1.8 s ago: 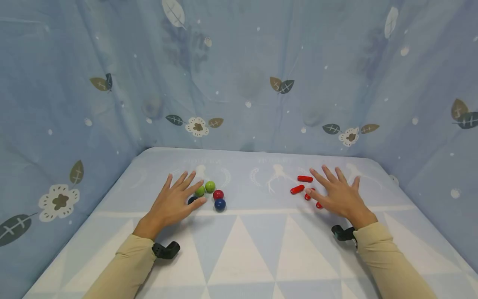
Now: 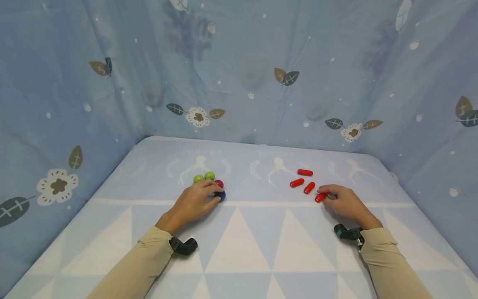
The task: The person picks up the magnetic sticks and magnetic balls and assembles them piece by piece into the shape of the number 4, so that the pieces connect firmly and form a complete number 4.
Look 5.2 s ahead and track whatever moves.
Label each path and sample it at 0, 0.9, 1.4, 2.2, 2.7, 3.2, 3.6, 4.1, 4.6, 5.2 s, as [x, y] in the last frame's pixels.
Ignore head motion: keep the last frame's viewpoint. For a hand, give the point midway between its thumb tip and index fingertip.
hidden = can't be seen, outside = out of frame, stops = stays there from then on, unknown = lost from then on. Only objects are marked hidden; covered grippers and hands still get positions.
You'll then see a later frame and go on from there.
red magnetic stick: [321, 197] [315, 192] [305, 192] [271, 197] [256, 197] [247, 199] [243, 200] stops
right hand: [319, 197] [310, 194] [301, 195] [268, 201] [253, 201] [243, 202] [239, 203] stops

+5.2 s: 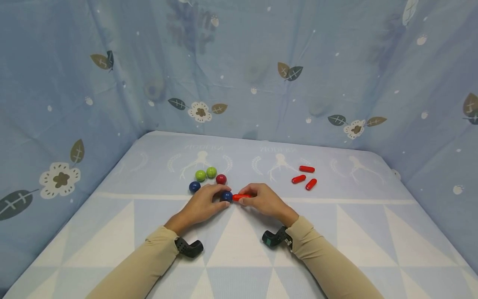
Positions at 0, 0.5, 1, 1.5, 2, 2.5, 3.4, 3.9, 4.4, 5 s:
right hand: [237, 200] [237, 200] [240, 199] [243, 197] [245, 196] [248, 195] [236, 183] [228, 180] [223, 179] [218, 178]

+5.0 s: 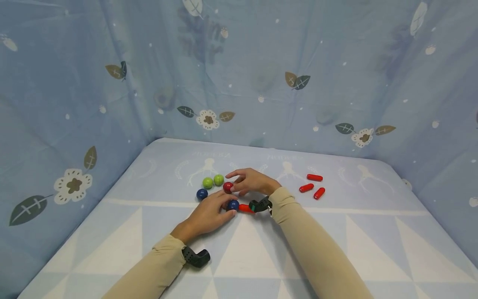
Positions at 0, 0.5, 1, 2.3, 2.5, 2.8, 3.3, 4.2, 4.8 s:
red magnetic ball: [229, 188] [228, 187] [230, 187] [259, 183] [266, 193] [275, 204] [269, 206] [267, 207] [267, 209]
right hand: [226, 185] [225, 187] [226, 188] [255, 182] [263, 192] [271, 204] [265, 204] [261, 207] [261, 209]

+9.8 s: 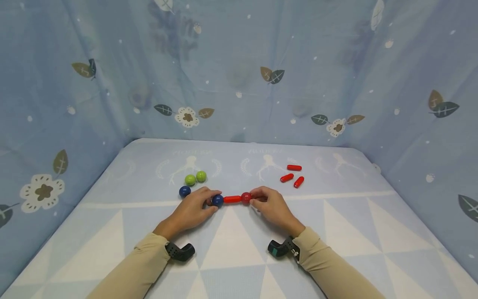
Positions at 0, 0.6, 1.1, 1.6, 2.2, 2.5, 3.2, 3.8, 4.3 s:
red magnetic ball: [246, 198] [246, 197] [247, 196] [247, 191] [242, 186] [239, 184] [234, 176] [229, 176] [229, 177]
red magnetic stick: [232, 199] [233, 199] [234, 200] [234, 198] [233, 195] [233, 193] [231, 184] stops
left hand: [217, 202] [218, 204] [219, 205] [221, 206] [226, 207] [226, 206] [227, 198] stops
right hand: [248, 199] [249, 198] [248, 196] [246, 190] [241, 184] [238, 182] [236, 173] [229, 173] [230, 174]

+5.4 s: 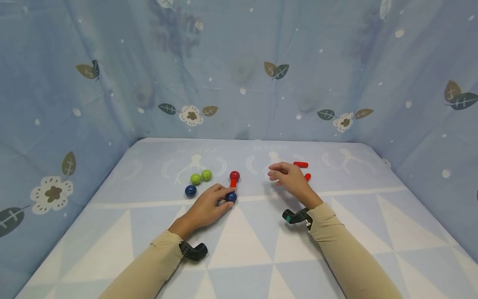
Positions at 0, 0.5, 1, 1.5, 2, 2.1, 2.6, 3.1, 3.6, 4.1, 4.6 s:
red magnetic stick: [307, 178] [307, 178] [307, 178] [307, 178] [305, 179] [305, 179] [303, 180] [305, 179] [306, 177] [301, 175] [289, 178]
right hand: [269, 170] [290, 167] [308, 164] [306, 173] [303, 179] [303, 179] [303, 181] [304, 178] [303, 175] [296, 174] [284, 178]

